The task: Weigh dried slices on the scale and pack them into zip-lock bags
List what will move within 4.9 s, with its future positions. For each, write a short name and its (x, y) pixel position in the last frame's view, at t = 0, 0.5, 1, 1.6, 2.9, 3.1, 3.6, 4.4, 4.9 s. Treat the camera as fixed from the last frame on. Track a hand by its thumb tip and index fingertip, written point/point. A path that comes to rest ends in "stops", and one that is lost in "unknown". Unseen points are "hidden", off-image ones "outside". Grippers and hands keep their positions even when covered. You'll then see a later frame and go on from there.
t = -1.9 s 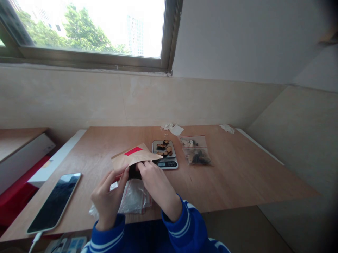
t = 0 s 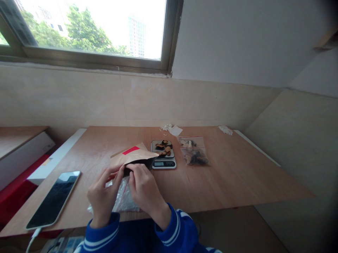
brown kraft paper pouch: (132, 156) (134, 158) (136, 158) (136, 158) (133, 157) (134, 156) (133, 153) (130, 152) (124, 140)
left hand: (124, 170)/(122, 169) (130, 177)/(129, 174) (132, 177)/(131, 175) (133, 176)/(132, 174) (124, 170)/(123, 169) (124, 169)/(123, 168) (123, 163)/(121, 164) (120, 152)/(119, 153) (104, 145)/(97, 142)
right hand: (131, 176)/(125, 170) (132, 172)/(126, 172) (121, 167)/(121, 167) unknown

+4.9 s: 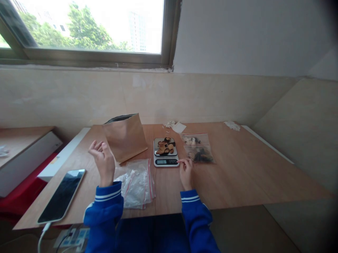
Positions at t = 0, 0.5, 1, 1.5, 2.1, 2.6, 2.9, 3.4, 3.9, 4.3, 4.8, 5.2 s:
clear zip-lock bag: (132, 184) (129, 184) (143, 159) (159, 154) (149, 156) (154, 155) (155, 156) (152, 154) stops
tan dried slices: (162, 150) (162, 150) (162, 150) (162, 150) (162, 150) (173, 144) (162, 147) (156, 153) (152, 156) (152, 156) (152, 156) hidden
dark-edged dried slices: (167, 146) (167, 146) (167, 146) (167, 146) (167, 146) (167, 146) (167, 146) (167, 146) (167, 146) (167, 146) (164, 144) (160, 144)
left hand: (105, 144)/(98, 141) (128, 188)/(121, 189) (148, 155)/(146, 161) (151, 147)/(146, 153) (144, 151)/(141, 151) (150, 151)/(148, 149) (150, 151)/(148, 150) (146, 151)/(145, 152) (144, 151)/(141, 154) (146, 153)/(142, 154) stops
right hand: (183, 163)/(178, 163) (183, 163)/(178, 163) (157, 161)/(159, 154) (177, 146)/(175, 144) (169, 147)/(170, 143) (172, 142)/(173, 142) (159, 145)/(159, 146) (163, 140)/(160, 141) (158, 149)/(165, 144) (163, 150)/(167, 148) (167, 143)/(168, 147) (165, 136)/(162, 146)

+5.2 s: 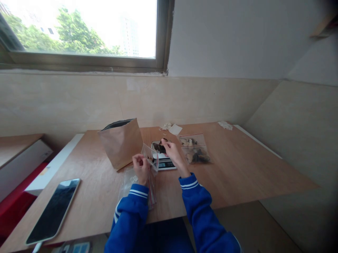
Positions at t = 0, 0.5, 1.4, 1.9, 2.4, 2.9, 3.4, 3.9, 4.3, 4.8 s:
dark-edged dried slices: (160, 148) (156, 152) (157, 158) (154, 164) (153, 161) (152, 161) hidden hidden hidden hidden
curled dark-rimmed dried slices: (164, 141) (164, 141) (164, 141) (164, 141) (162, 143) (165, 144) (153, 150) (146, 156) (147, 157) hidden
right hand: (162, 140)/(160, 149) (152, 148)/(153, 148) (155, 159)/(155, 155) (150, 159)/(155, 167) (158, 146)/(160, 137) (161, 145)/(162, 142) (149, 152)/(150, 150) (151, 154)/(153, 147) (151, 166)/(156, 151) (165, 156)/(160, 155)

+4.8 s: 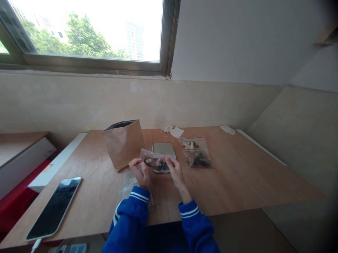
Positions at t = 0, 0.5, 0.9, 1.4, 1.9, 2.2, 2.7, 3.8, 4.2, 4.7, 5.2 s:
clear zip-lock bag: (156, 162) (163, 169) (162, 168) (163, 169) (163, 169) (162, 168) (163, 169) stops
left hand: (143, 163)/(141, 160) (155, 161)/(153, 166) (151, 159)/(152, 162) (150, 158)/(149, 159) (151, 159)/(150, 160) (149, 159)/(148, 160) (148, 159)/(148, 161) (154, 160)/(154, 160) (154, 160)/(154, 161) (154, 160)/(153, 160) (155, 160)/(156, 163)
right hand: (166, 158)/(161, 157) (177, 158)/(169, 162) (175, 158)/(172, 161) (178, 159)/(171, 163) (180, 159)/(175, 166) (176, 160)/(174, 162) (179, 159)/(175, 160) (182, 158)/(177, 160) (181, 159)/(177, 161) (178, 159)/(176, 161) (177, 159)/(176, 160)

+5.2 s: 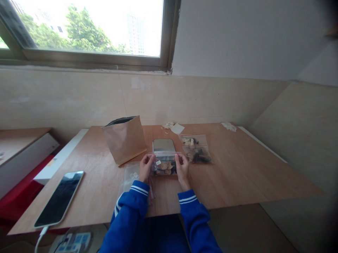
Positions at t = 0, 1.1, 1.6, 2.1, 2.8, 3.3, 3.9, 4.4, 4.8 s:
right hand: (177, 155)/(175, 156) (172, 156)/(171, 157) (172, 156)/(172, 156) (171, 157)/(169, 157) stops

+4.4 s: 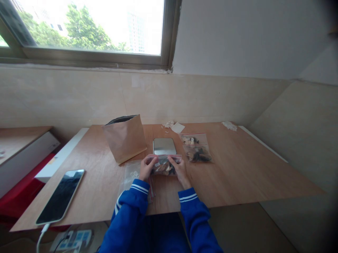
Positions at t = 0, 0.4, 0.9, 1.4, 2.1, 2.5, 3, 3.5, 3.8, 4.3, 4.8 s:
left hand: (157, 158)/(158, 157) (156, 157)/(156, 157) (158, 159)/(158, 158) (158, 158)/(158, 158) (160, 160)/(160, 159) (161, 160)/(160, 160) (160, 160)/(159, 160) (162, 161)/(161, 160) (163, 161)/(162, 162) (162, 162)/(162, 163) (159, 159)/(158, 161)
right hand: (169, 157)/(168, 156) (169, 157)/(168, 156) (168, 158)/(167, 157) (168, 158)/(167, 158) (166, 159)/(166, 159) (166, 159)/(166, 160) (166, 160)/(165, 160) (164, 161)/(164, 161) (164, 162)/(164, 162) (164, 162)/(164, 163) (172, 156)/(169, 156)

